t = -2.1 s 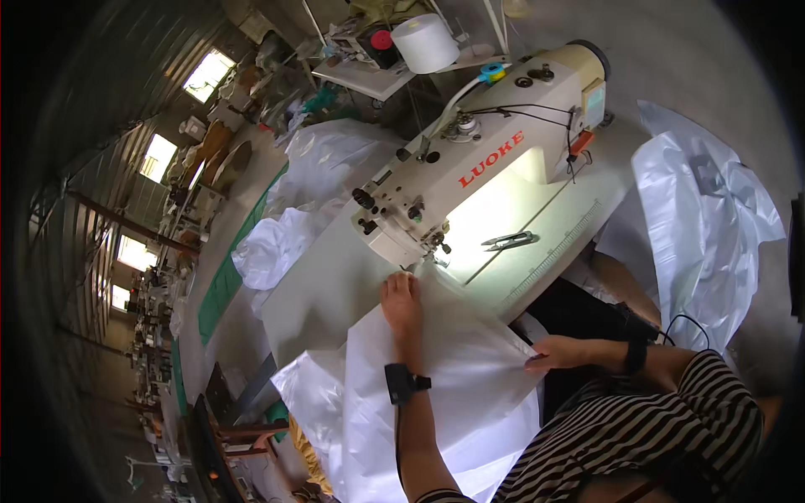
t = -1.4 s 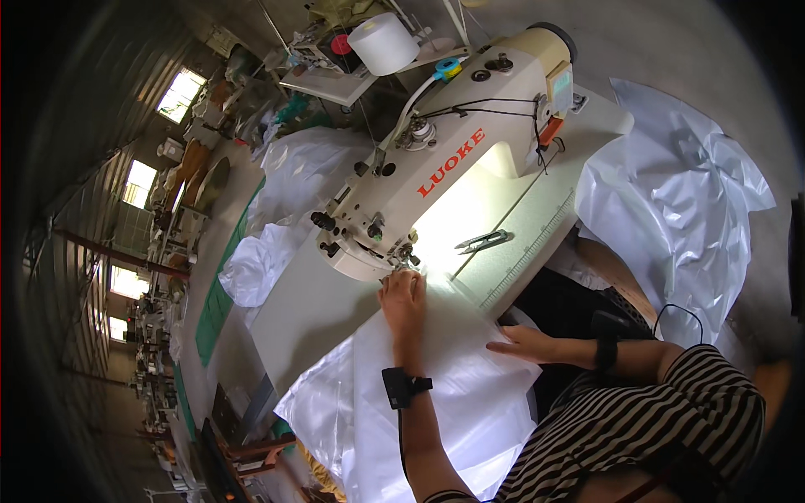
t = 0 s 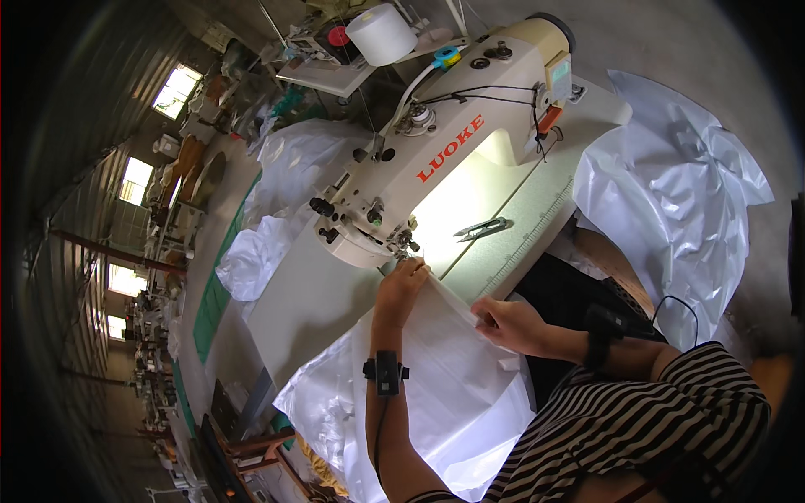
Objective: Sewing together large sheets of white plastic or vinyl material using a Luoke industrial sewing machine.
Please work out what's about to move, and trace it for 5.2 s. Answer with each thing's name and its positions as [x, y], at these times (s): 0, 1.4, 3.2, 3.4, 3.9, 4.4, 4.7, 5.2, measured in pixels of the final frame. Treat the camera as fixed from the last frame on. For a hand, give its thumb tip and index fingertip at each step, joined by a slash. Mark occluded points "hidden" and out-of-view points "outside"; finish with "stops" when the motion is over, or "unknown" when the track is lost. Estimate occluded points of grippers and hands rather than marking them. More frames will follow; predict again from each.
large white plastic sheet: [421, 390] [412, 383] [414, 393] [415, 395] [425, 401] [429, 418] [417, 413] [398, 394]
left hand: [421, 276]/[426, 269] [424, 286]/[417, 267] [526, 441]/[517, 436] [531, 437]/[523, 437] [531, 417]/[523, 410] [550, 424]/[549, 416] [548, 418]/[549, 419] [524, 390]/[523, 396]
right hand: [480, 329]/[474, 315] [437, 255]/[444, 255] [614, 268]/[612, 250] [582, 312]/[585, 303] [560, 406]/[558, 398] [577, 440]/[574, 429] [511, 389]/[491, 379] [488, 335]/[465, 306]

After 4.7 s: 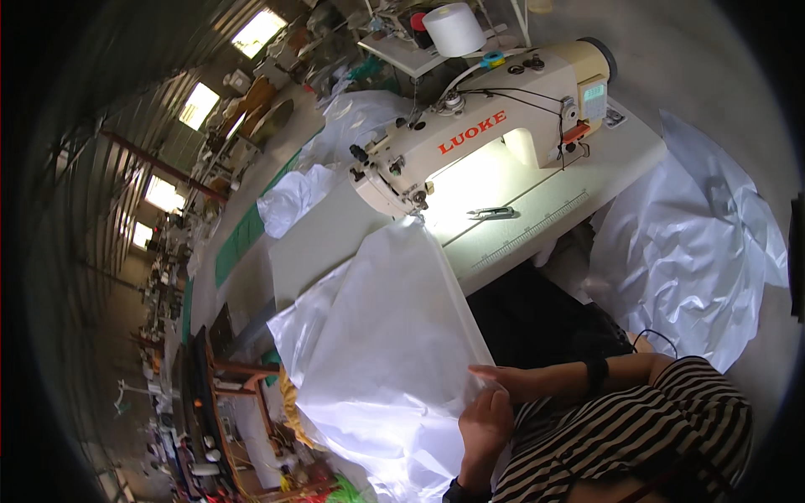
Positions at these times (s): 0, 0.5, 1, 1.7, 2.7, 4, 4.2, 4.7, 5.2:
large white plastic sheet: [384, 352] [376, 334] [367, 326] [385, 326] [392, 340] [387, 339] [383, 340] [374, 324] [367, 309]
left hand: [497, 403]/[497, 403] [485, 368]/[482, 372] [454, 298]/[453, 287] [446, 392]/[433, 376] [460, 390]/[425, 363] [494, 402]/[493, 398] [501, 399]/[499, 395] [490, 375]/[485, 371] [457, 299]/[456, 291]
right hand: [473, 362]/[459, 348] [474, 312]/[461, 280] [444, 260]/[442, 245] [479, 411]/[472, 397] [516, 378]/[517, 371] [517, 431]/[506, 435] [482, 356]/[463, 361] [468, 304]/[463, 280] [442, 259]/[439, 243]

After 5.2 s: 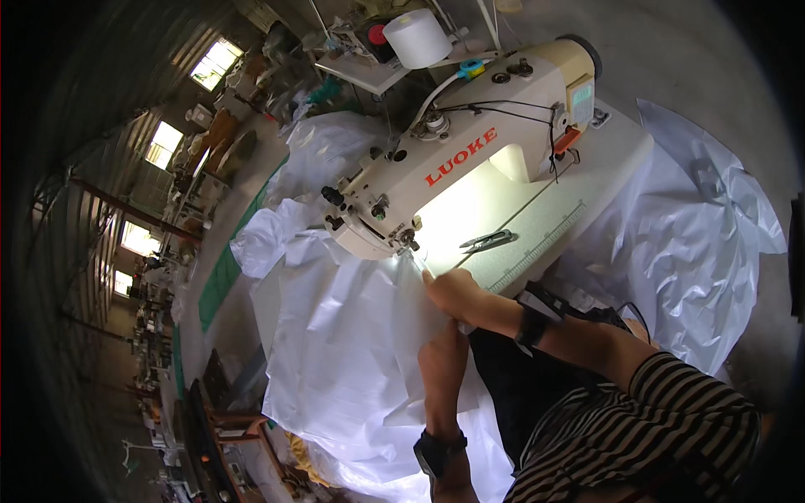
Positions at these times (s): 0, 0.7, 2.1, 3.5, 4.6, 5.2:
large white plastic sheet: [365, 358] [389, 372] [387, 374] [387, 365] [370, 350] [368, 352]
left hand: [461, 336]/[458, 328] [458, 405]/[422, 366] [507, 414]/[507, 411] [399, 454]/[400, 450] [314, 339]/[315, 339] [344, 341]/[328, 335]
right hand: [436, 292]/[430, 275] [540, 388]/[542, 394] [538, 451]/[543, 440] [484, 337]/[461, 309] [443, 287]/[421, 266] [447, 290]/[426, 266]

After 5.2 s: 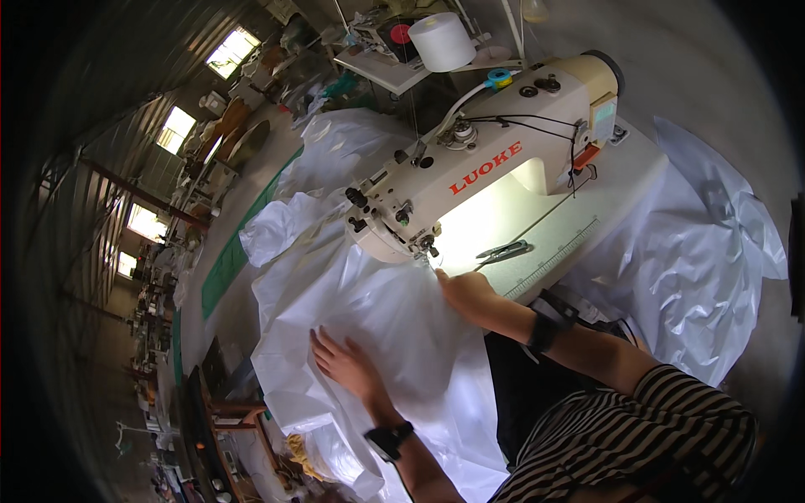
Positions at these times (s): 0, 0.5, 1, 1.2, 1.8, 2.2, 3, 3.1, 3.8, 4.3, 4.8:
large white plastic sheet: [377, 352] [360, 350] [354, 354] [336, 346] [319, 339] [365, 360] [356, 362] [356, 370] [382, 393] [398, 390] [407, 391]
left hand: [354, 340]/[338, 332] [469, 362]/[462, 359] [415, 455]/[408, 450] [400, 443]/[386, 433] [411, 450]/[401, 423] [421, 407]/[407, 387] [455, 394]/[439, 380] [361, 397]/[327, 383] [523, 439]/[524, 427] [460, 358]/[445, 336] [448, 301]/[438, 280]
right hand: [458, 295]/[440, 270] [480, 367]/[479, 345] [457, 377]/[438, 374] [407, 396]/[392, 389] [453, 398]/[443, 392] [499, 400]/[496, 399] [495, 362]/[494, 359] [496, 362]/[496, 359] [493, 360]/[491, 364] [508, 350]/[497, 342] [496, 342]/[497, 328]

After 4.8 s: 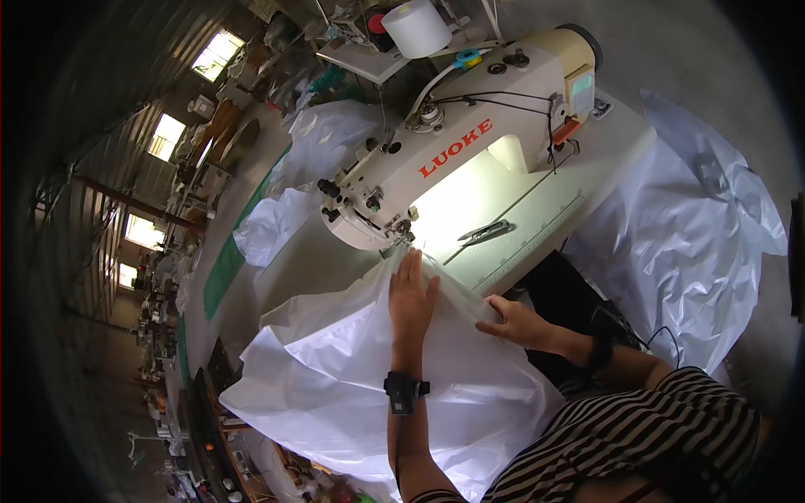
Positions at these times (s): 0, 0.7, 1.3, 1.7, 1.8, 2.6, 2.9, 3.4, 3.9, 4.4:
large white plastic sheet: [396, 377] [396, 379] [390, 379] [391, 376] [389, 373] [392, 366] [387, 358] [383, 366] [387, 377] [378, 379]
left hand: [433, 285]/[422, 265] [430, 279]/[427, 266] [425, 277]/[424, 260] [420, 277]/[418, 257] [419, 278]/[417, 259] [391, 358]/[382, 339] [456, 387]/[449, 368] [424, 431]/[421, 429] [497, 444]/[494, 439] [449, 454]/[443, 452]
right hand: [482, 324]/[485, 310] [475, 308]/[464, 288] [453, 278]/[452, 268] [450, 286]/[441, 274] [448, 288]/[439, 275] [483, 316]/[489, 304] [496, 429]/[490, 410] [481, 398]/[478, 398] [512, 479]/[505, 473] [482, 399]/[491, 389]

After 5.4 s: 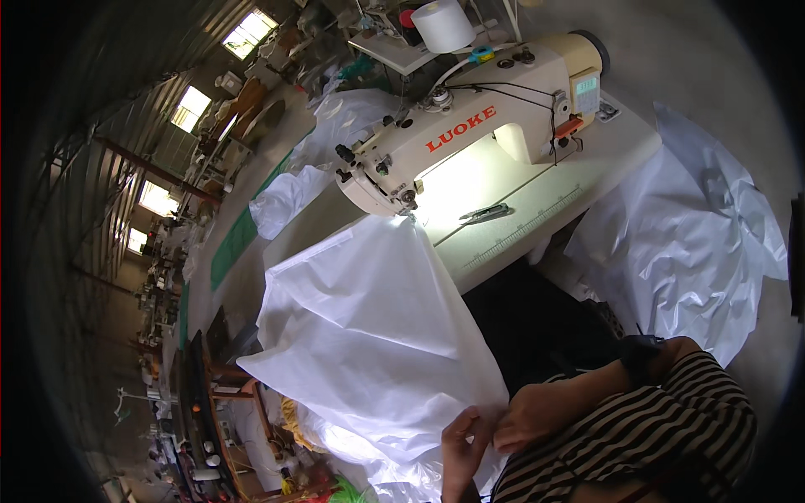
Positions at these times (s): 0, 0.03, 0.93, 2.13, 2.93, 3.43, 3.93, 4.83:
large white plastic sheet: [371, 346] [370, 345] [354, 320] [379, 317] [375, 322] [378, 327] [376, 322] [369, 328]
left hand: [475, 424]/[475, 418] [475, 423]/[473, 417] [473, 342]/[472, 341] [418, 332]/[396, 322] [413, 387]/[409, 388] [423, 393]/[415, 390] [467, 396]/[462, 391] [481, 395]/[481, 388]
right hand: [510, 445]/[511, 436] [510, 444]/[511, 436] [458, 296]/[450, 275] [549, 336]/[549, 337] [477, 348]/[475, 340] [471, 357]/[472, 354] [476, 432]/[489, 419] [497, 429]/[506, 416]

